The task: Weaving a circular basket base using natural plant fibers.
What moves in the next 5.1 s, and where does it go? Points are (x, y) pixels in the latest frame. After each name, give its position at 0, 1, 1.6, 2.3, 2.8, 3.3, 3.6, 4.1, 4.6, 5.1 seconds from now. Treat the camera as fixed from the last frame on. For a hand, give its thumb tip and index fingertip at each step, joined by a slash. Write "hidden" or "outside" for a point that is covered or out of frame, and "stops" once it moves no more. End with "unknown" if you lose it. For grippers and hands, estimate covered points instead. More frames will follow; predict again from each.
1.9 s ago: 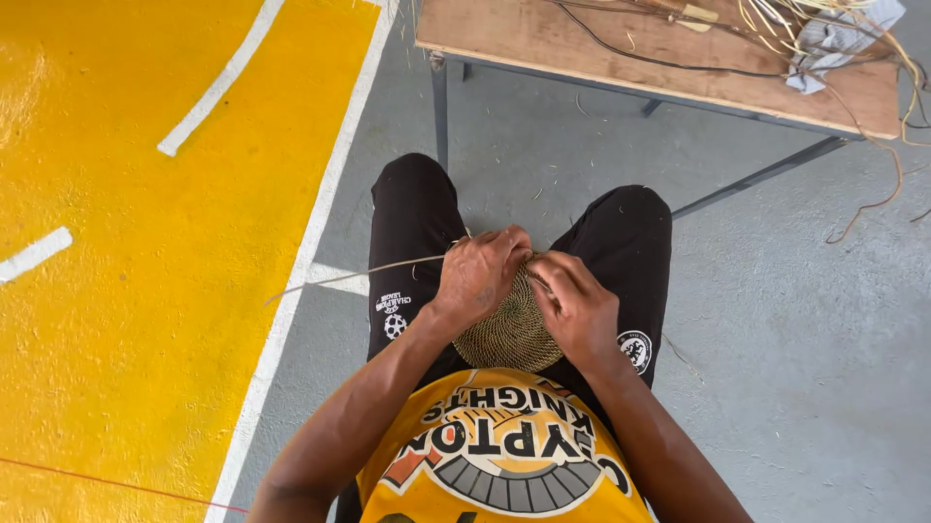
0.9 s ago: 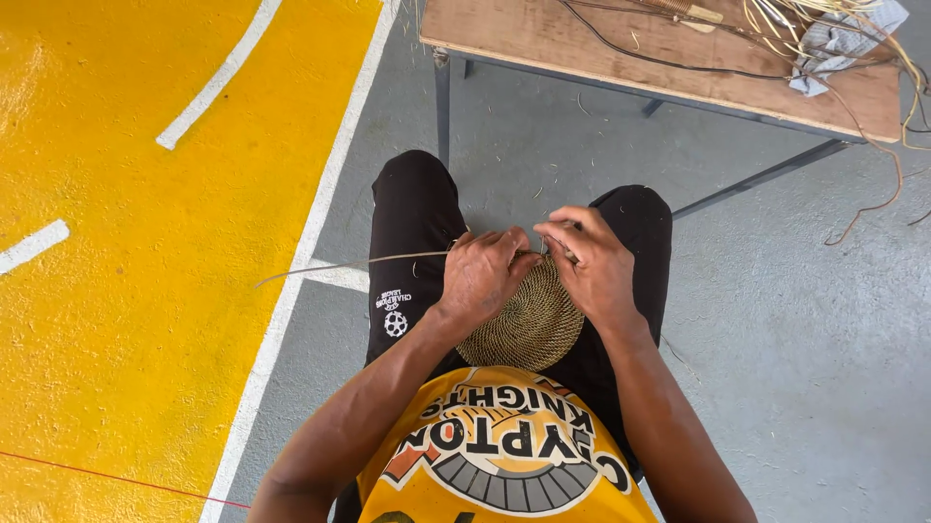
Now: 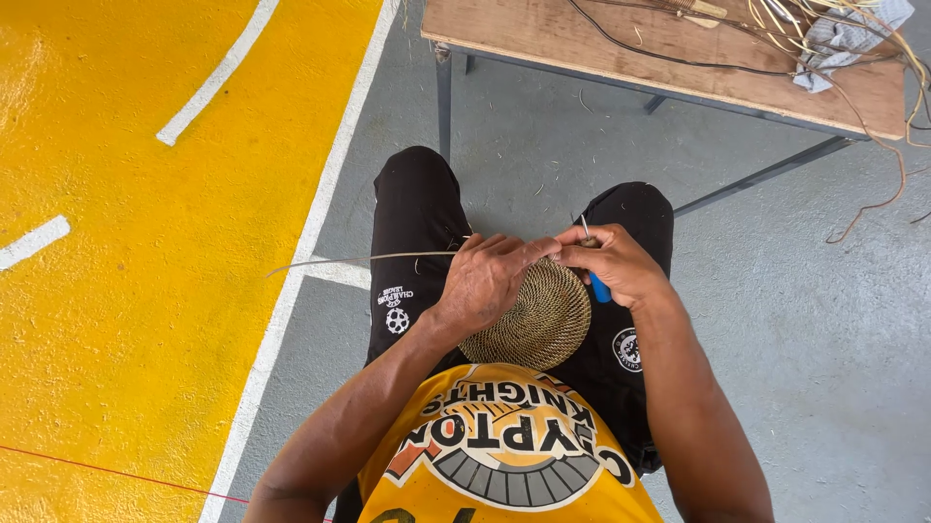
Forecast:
left hand: (531, 261)/(550, 240) (523, 259)/(538, 247) (526, 257)/(539, 229) (521, 259)/(492, 242) (523, 257)/(502, 238) (531, 251)/(530, 247) (530, 254)/(520, 254) stops
right hand: (556, 256)/(551, 247) (538, 275)/(545, 263) (557, 268)/(561, 254) (559, 270)/(564, 261) (559, 270)/(562, 265) (545, 267)/(551, 262) (548, 266)/(551, 262) (557, 247)/(561, 248) (552, 258)/(549, 244) (552, 260)/(548, 247)

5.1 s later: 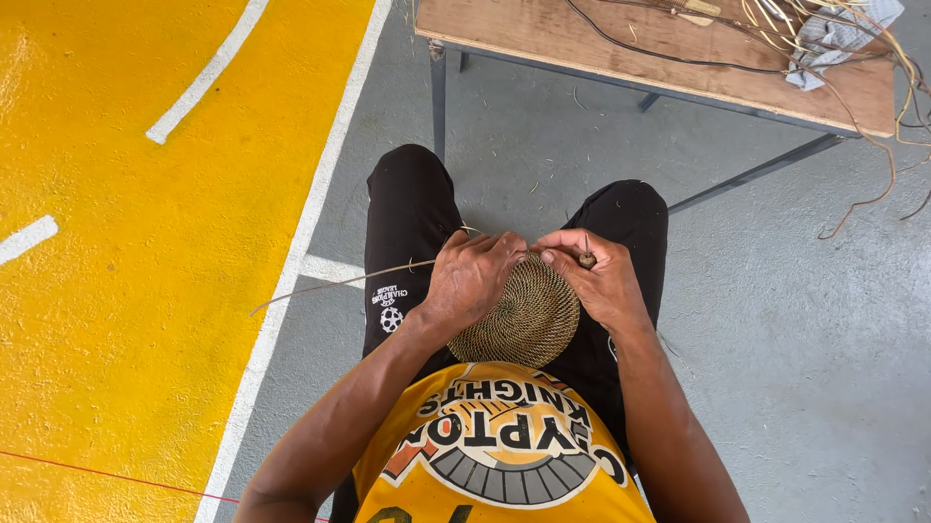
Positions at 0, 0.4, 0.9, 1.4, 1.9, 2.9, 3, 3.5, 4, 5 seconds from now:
round woven basket base: (514, 308) (513, 308) (510, 306) (504, 310) (509, 315) (507, 309) (510, 309) (514, 311) (480, 253) (469, 257)
blue-handled awl: (586, 260) (587, 258) (571, 261) (570, 262) (569, 264) (566, 265) (572, 261) (580, 261) (633, 276) (622, 274)
left hand: (524, 256)/(515, 250) (521, 256)/(514, 252) (519, 252)/(515, 244) (514, 246)/(508, 246) (527, 264)/(514, 257) (514, 250)/(500, 241) (513, 250)/(505, 246) (519, 252)/(519, 250) (468, 175)/(467, 177) (474, 190)/(471, 192)
right hand: (546, 255)/(542, 242) (548, 255)/(543, 245) (540, 246)/(534, 238) (529, 262)/(531, 256) (537, 254)/(542, 249) (536, 258)/(542, 255) (539, 254)/(543, 254) (541, 244)/(540, 248) (604, 264)/(604, 266) (589, 262)/(584, 263)

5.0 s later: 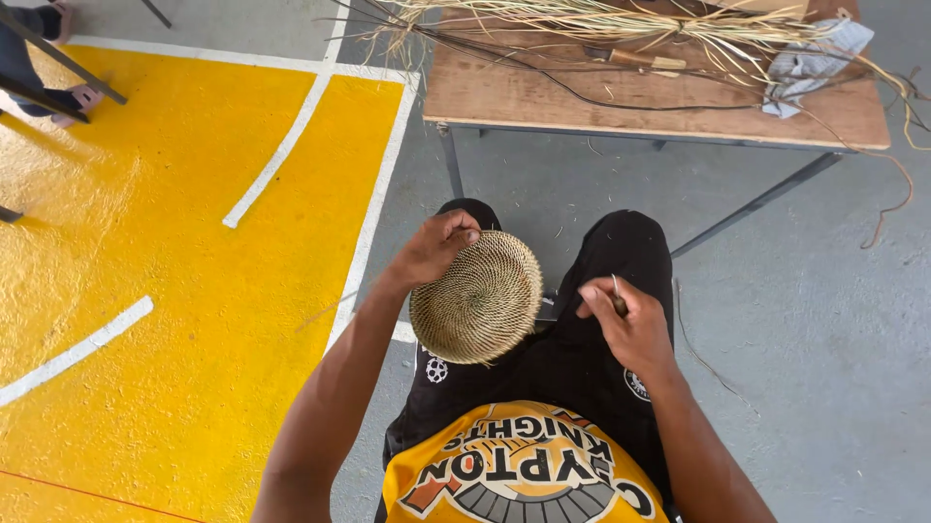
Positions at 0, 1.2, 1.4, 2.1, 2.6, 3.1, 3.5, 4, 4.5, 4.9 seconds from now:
round woven basket base: (476, 295) (594, 237) (588, 240) (564, 246) (554, 256) (540, 260) (536, 264) (523, 280) (519, 289) (513, 329)
blue-handled awl: (620, 304) (605, 324) (601, 321) (619, 302) (616, 306) (617, 302) (614, 305) (601, 316) (603, 311) (601, 326)
left hand: (476, 233)/(474, 236) (498, 251)/(494, 249) (521, 247)/(513, 230) (504, 247)/(494, 209) (497, 243)/(490, 222) (481, 244)/(476, 244) (473, 237)/(468, 214) (466, 254)/(464, 235) (465, 265)/(462, 249) (523, 264)/(517, 258)
right hand: (586, 294)/(583, 295) (596, 284)/(586, 282) (592, 278)/(587, 281) (602, 269)/(599, 278) (596, 275)/(595, 283) (591, 283)/(594, 288) (589, 286)/(589, 291) (574, 298)/(576, 300) (573, 295)/(577, 299) (572, 321)/(575, 320)

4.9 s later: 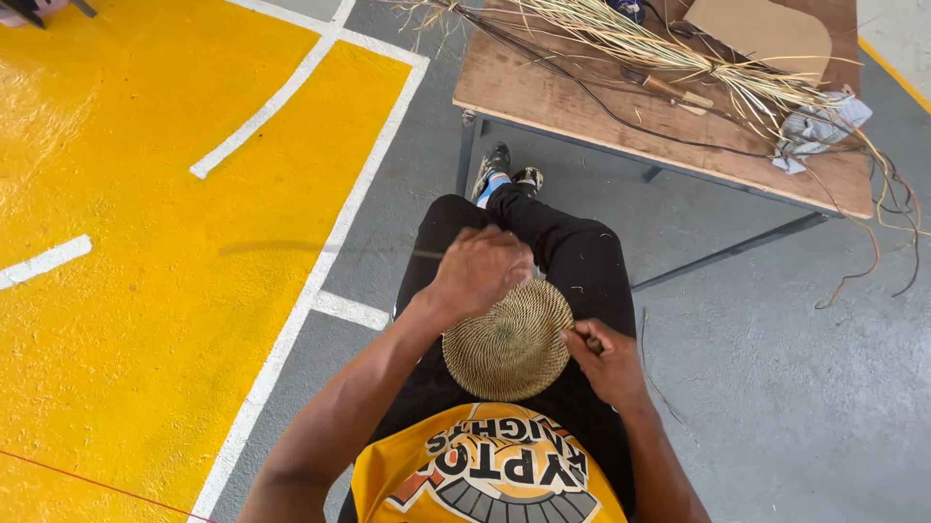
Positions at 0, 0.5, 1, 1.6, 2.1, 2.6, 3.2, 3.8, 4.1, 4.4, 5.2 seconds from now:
round woven basket base: (508, 337) (517, 351) (522, 350) (521, 330) (518, 334) (523, 335) (523, 339) (526, 329) (523, 327) (524, 323) (536, 317)
blue-handled awl: (592, 343) (584, 302) (659, 249) (539, 337) (529, 334) (525, 332) (522, 311) stops
wooden-handled knife: (671, 90) (671, 90) (671, 90) (671, 90) (671, 90) (671, 90) (671, 90) (654, 40) (603, 19) (609, 26) (622, 57)
tied bundle of pale plant fibers: (649, 48) (649, 48) (649, 48) (649, 48) (649, 48) (649, 48) (649, 48) (649, 48) outside (622, 3) (592, 44)
left hand: (528, 274)/(523, 267) (538, 302)/(531, 301) (546, 302)/(541, 297) (522, 269)/(519, 265) (523, 278)/(519, 272) (522, 277)/(523, 273) (524, 279)/(529, 277) (518, 275)/(515, 276) (519, 273)/(515, 273) (517, 274)/(513, 277) (539, 97)/(544, 85)
right hand: (564, 336)/(566, 335) (549, 306)/(551, 300) (626, 234)/(631, 240) (533, 307)/(526, 300) (535, 298)/(517, 304) (541, 293)/(521, 299) (610, 234)/(600, 227) (652, 80)/(653, 69) (597, 60)/(600, 51) (605, 69)/(612, 55) (581, 109)/(583, 97)

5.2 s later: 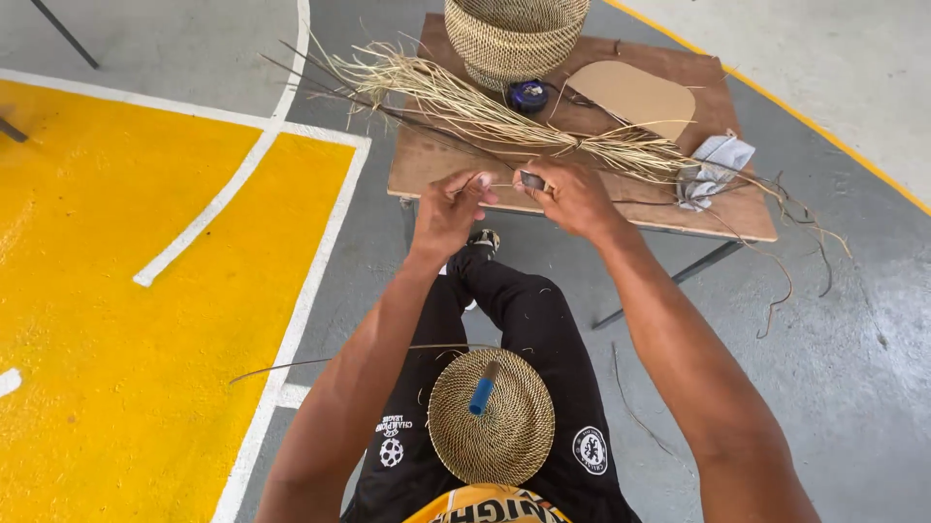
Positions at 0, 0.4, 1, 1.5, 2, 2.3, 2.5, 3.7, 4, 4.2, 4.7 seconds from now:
wooden-handled knife: (535, 182) (575, 130) (566, 126) (593, 106) (700, 111) (713, 175) (709, 154) (575, 152) (612, 131) (627, 117) (627, 126)
tied bundle of pale plant fibers: (524, 129) (531, 128) (525, 125) (545, 105) (614, 86) (580, 142) (581, 132) stops
oval cardboard piece: (633, 97) (633, 97) (633, 97) (691, 47) (698, 71) stops
left hand: (481, 179)/(485, 166) (485, 185)/(487, 169) (473, 217)/(473, 211) (467, 209)/(452, 179) (473, 209)/(465, 186) (471, 217)/(462, 194) (472, 215)/(464, 191) (486, 226)/(482, 219) (478, 119)/(478, 117) (500, 108)/(511, 96) (518, 118)/(523, 110)
right hand: (522, 185)/(522, 175) (564, 142)/(559, 130) (564, 154)/(564, 129) (606, 99)/(595, 103) (687, 111)/(698, 106) (689, 198)/(703, 173) (668, 173)/(686, 142) (570, 169)/(568, 144) (592, 138)/(591, 125) (603, 122)/(604, 116) (601, 131)/(600, 121)

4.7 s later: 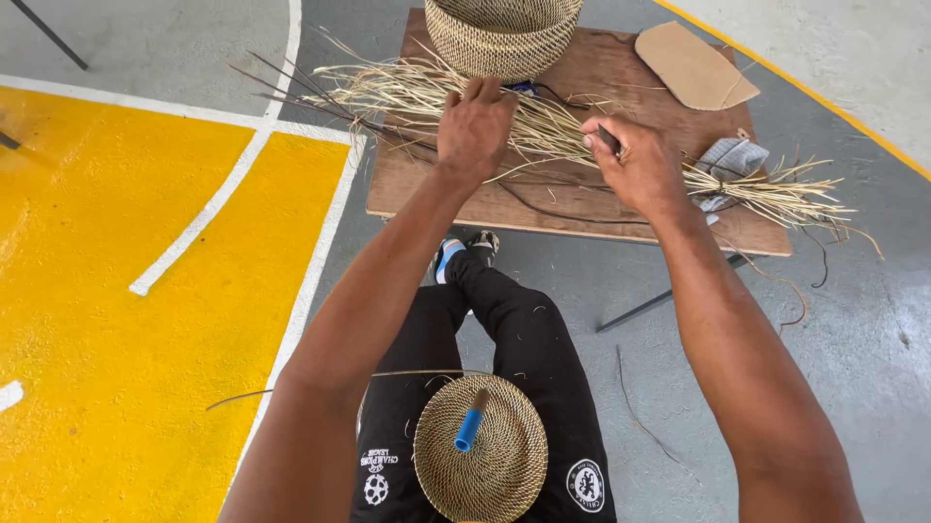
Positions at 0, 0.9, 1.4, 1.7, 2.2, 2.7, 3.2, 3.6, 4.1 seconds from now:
wooden-handled knife: (608, 141) (602, 127) (574, 91) (586, 91) (615, 117) (605, 145) (631, 147) (635, 222) (643, 340)
tied bundle of pale plant fibers: (570, 138) (570, 138) (570, 138) (570, 138) (570, 138) (564, 141) (566, 141) (597, 143) (597, 143)
single pale fiber strand: hidden hidden hidden hidden (573, 123) (558, 123) (421, 131) (598, 228) (484, 337)
left hand: (503, 124)/(508, 116) (516, 169)/(512, 175) (511, 182)/(505, 184) (506, 185)/(501, 192) (569, 133)/(566, 121) (529, 89)/(524, 100) (233, 75)/(246, 90) (428, 263)/(436, 267) (282, 376)/(300, 366)
right hand: (588, 138)/(588, 127) (572, 126)/(571, 117) (551, 111)/(559, 106) (565, 108)/(563, 111) (571, 117)/(573, 109) (577, 152)/(587, 151) (596, 149)/(599, 137) (495, 303)/(496, 273) (631, 293)/(614, 308)

